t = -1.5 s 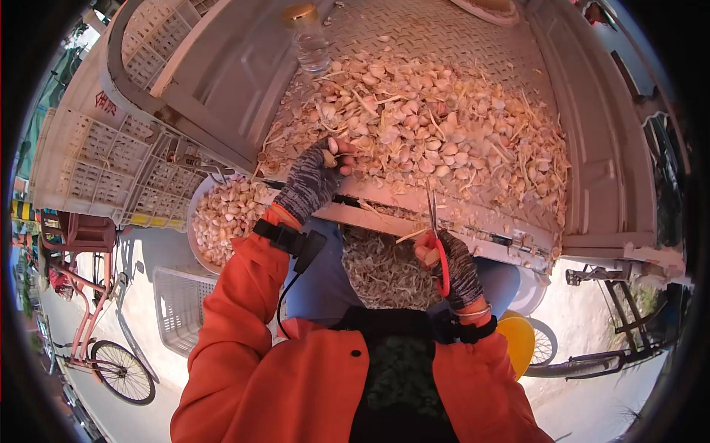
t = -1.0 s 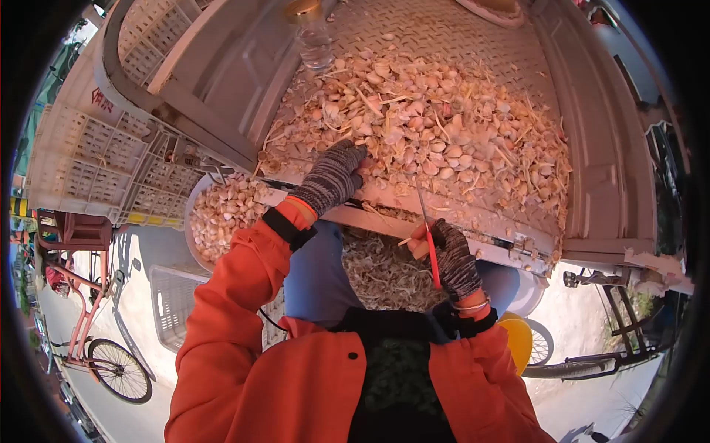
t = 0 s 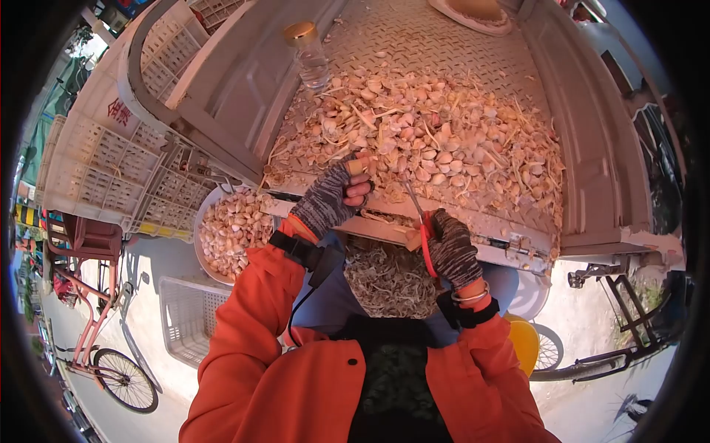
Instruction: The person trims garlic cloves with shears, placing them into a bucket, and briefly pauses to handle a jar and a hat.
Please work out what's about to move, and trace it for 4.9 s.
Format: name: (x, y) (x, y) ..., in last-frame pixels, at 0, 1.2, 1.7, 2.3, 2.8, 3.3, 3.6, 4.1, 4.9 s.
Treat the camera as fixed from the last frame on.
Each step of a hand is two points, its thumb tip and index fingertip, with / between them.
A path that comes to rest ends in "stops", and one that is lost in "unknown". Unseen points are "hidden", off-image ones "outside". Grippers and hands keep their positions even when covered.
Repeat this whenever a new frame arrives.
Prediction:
red-handled shears: (423, 224) (445, 300) (409, 267) (412, 248) (428, 247) (423, 245) (404, 243) (423, 268) (417, 273)
garlic clove: (367, 166) (398, 270) (358, 317) hidden hidden hidden hidden hidden hidden
garlic clove: hidden hidden hidden hidden hidden (291, 156) (361, 228) (390, 280) (392, 284)
left hand: (358, 163)/(366, 158) (396, 281)/(412, 270) (349, 302)/(373, 266) (291, 197)/(286, 170) (315, 161)/(309, 144) (306, 158)/(299, 150) (355, 225)/(362, 222) (388, 276)/(390, 270) (391, 286)/(397, 275)
right hand: (423, 232)/(426, 220) (431, 305)/(430, 306) (407, 274)/(411, 268) (397, 258)/(405, 240) (419, 246)/(419, 243) (407, 251)/(414, 241) (376, 262)/(390, 243) (398, 283)/(412, 265) (399, 284)/(404, 280)

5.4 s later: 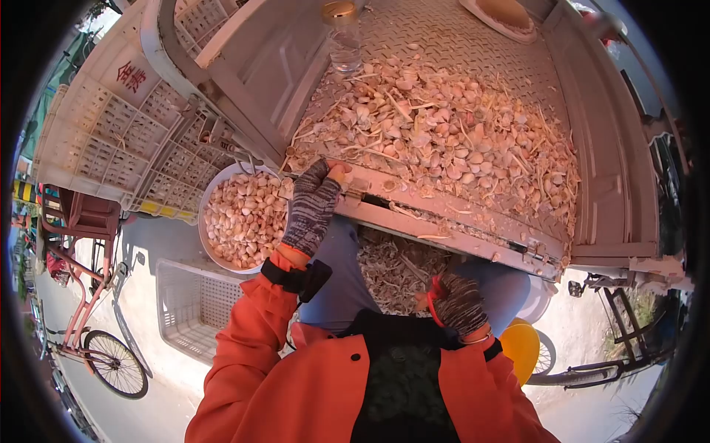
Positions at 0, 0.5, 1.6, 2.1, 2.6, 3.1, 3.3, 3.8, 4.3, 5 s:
red-handled shears: (433, 295) (442, 284) (456, 211) (496, 244) (461, 277) (448, 194) (443, 195) (460, 250) (454, 308) (437, 269)
garlic clove: hidden hidden (422, 202) (440, 252) (432, 255) hidden hidden hidden hidden hidden
garlic clove: hidden hidden hidden hidden hidden hidden hidden (416, 225) (430, 277) hidden
left hand: (342, 177)/(347, 170) (360, 158)/(361, 146) (410, 200)/(421, 198) (429, 253)/(441, 248) (429, 255)/(437, 247) (376, 142)/(362, 143) (382, 142)/(365, 132) (415, 234)/(413, 226) (431, 296)/(436, 270) (345, 178)/(348, 160)
right hand: (425, 298)/(433, 285) (437, 287)/(443, 273) (437, 219)/(450, 197) (465, 263)/(475, 241) (458, 286)/(469, 276) (431, 202)/(441, 190) (430, 205)/(439, 192) (455, 261)/(470, 238) (446, 317)/(449, 314) (430, 274)/(428, 273)

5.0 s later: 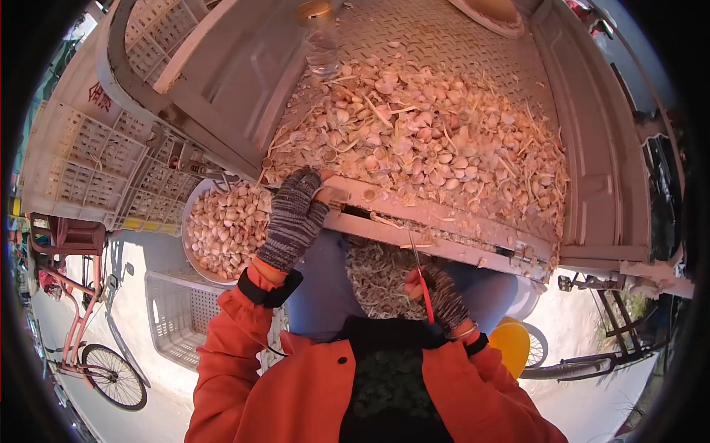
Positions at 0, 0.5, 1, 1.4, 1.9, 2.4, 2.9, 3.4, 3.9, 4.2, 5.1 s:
red-handled shears: (422, 279) (437, 273) (416, 284) (415, 284) (476, 223) (466, 210) (467, 199) (471, 203) stops
clear glass jar: (321, 48) (321, 48) (321, 48) (321, 48) (321, 48) (318, 44) (349, 43) (448, 277) (455, 334) (452, 343) (409, 348)
gold jar lid: (314, 11) (314, 11) (314, 11) (314, 11) (314, 11) (313, 11) outside (504, 314) (504, 377) (503, 396) (464, 416)
garlic clove: hidden (375, 155) (395, 264) (386, 278) hidden hidden hidden hidden hidden hidden hidden
left hand: (322, 193)/(325, 173) (375, 166)/(379, 153) (397, 273)/(400, 261) (387, 284)/(389, 271) (251, 235)/(250, 213) (331, 37)/(290, 21) (361, 45)/(339, 17) (477, 312)/(479, 263) (478, 374)/(512, 324) (482, 388)/(495, 321) (442, 403)/(465, 345)
right hand: (414, 284)/(412, 283) (426, 284)/(432, 272) (404, 308)/(420, 294) (400, 318)/(401, 318) (479, 236)/(486, 211) (479, 223)/(477, 200) (480, 214)/(478, 192) (472, 339)/(512, 278) (475, 399)/(499, 339) (473, 414)/(508, 353) (432, 440)/(462, 399)

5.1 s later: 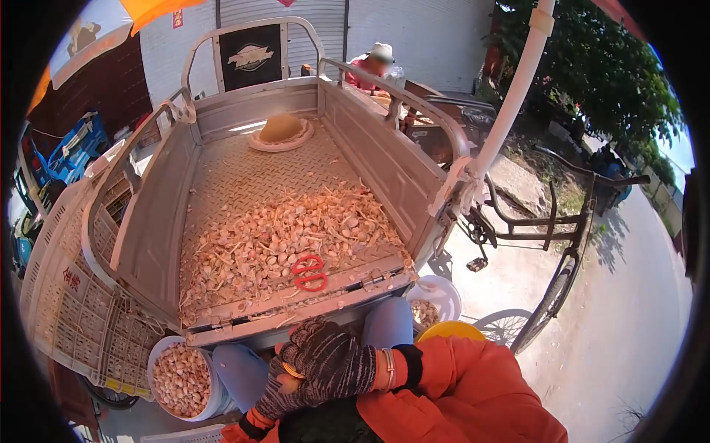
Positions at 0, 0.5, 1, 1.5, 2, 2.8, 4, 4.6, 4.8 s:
clear glass jar: (284, 365) (306, 367) (313, 351) (298, 339) (242, 296) (199, 245) (270, 290) (210, 237) (190, 203)
gold jar lid: (293, 363) (318, 356) (312, 334) (330, 256) hidden hidden (239, 290) (189, 221) (185, 183)
left hand: (321, 385)/(311, 342) (332, 381)/(329, 343) (319, 357)/(322, 332) (295, 344)/(292, 312) (277, 343)/(295, 326) (259, 367)/(279, 337) (286, 325)/(271, 278) (220, 243)/(218, 214) (199, 203)/(190, 188)
right hand: (287, 390)/(287, 354) (334, 387)/(290, 343) (323, 360)/(283, 306) (342, 285)/(335, 233) (361, 313)/(347, 276) (347, 324)/(332, 276) (265, 312)/(251, 270) (200, 245)/(176, 213) (189, 203)/(180, 179)

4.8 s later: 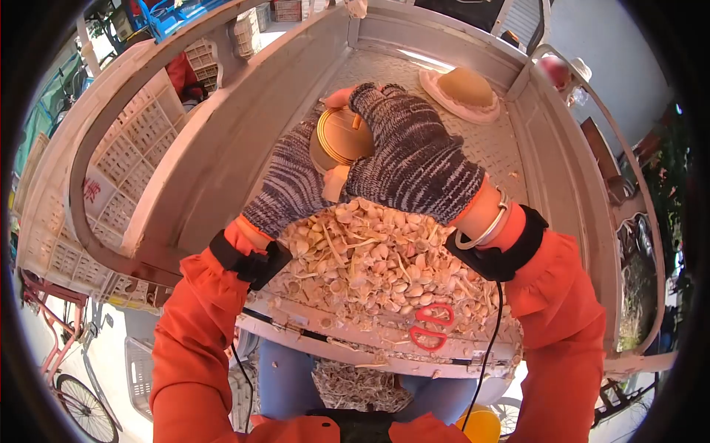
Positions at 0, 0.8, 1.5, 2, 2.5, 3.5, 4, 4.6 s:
red-handled shears: (423, 324) (423, 324) (423, 324) (423, 324) (423, 324) (415, 322) (408, 394) hidden
clear glass jar: (326, 157) (287, 152) (289, 164) hidden hidden (291, 160) stops
gold jar lid: (343, 137) (284, 111) (279, 124) (285, 129) stops
straw sun hat: (461, 93) (454, 88) (493, 28) hidden (49, 112) hidden hidden hidden
left hand: (347, 175)/(339, 132) (300, 152)/(285, 134) (298, 167)/(265, 150) (278, 277)/(297, 221) (271, 319)/(281, 284) (336, 418)/(336, 400) (331, 418)/(333, 410) (348, 385)/(347, 383)
right hand: (335, 192)/(332, 117) (456, 121)/(459, 105) (522, 25)/(518, 28) unknown

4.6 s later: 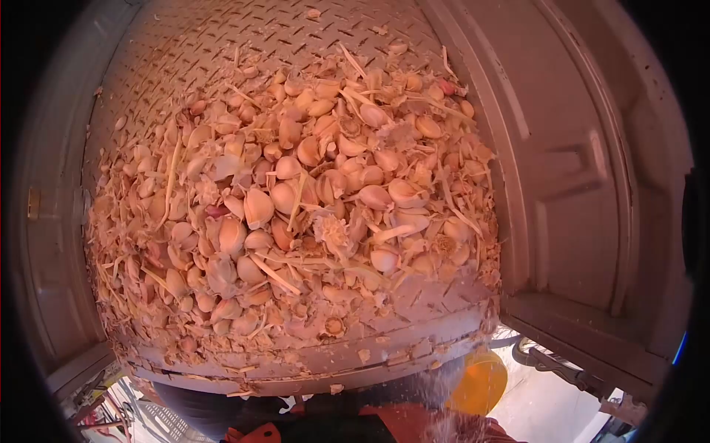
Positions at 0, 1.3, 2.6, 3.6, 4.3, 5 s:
red-handled shears: hidden hidden (502, 356) (473, 120) (379, 97) (307, 76)
pile of garlic cloves and husks: (294, 199) (294, 199) (311, 181) (290, 190) (210, 219) (231, 201)
left hand: (275, 384)/(276, 380) (286, 369)/(287, 369) (465, 140)/(460, 92) (409, 61)/(431, 34) unknown
right hand: (304, 406)/(290, 394) (331, 367)/(326, 357) (480, 405)/(518, 357) (470, 162)/(501, 114) (365, 132)/(387, 94) (283, 116)/(273, 63)

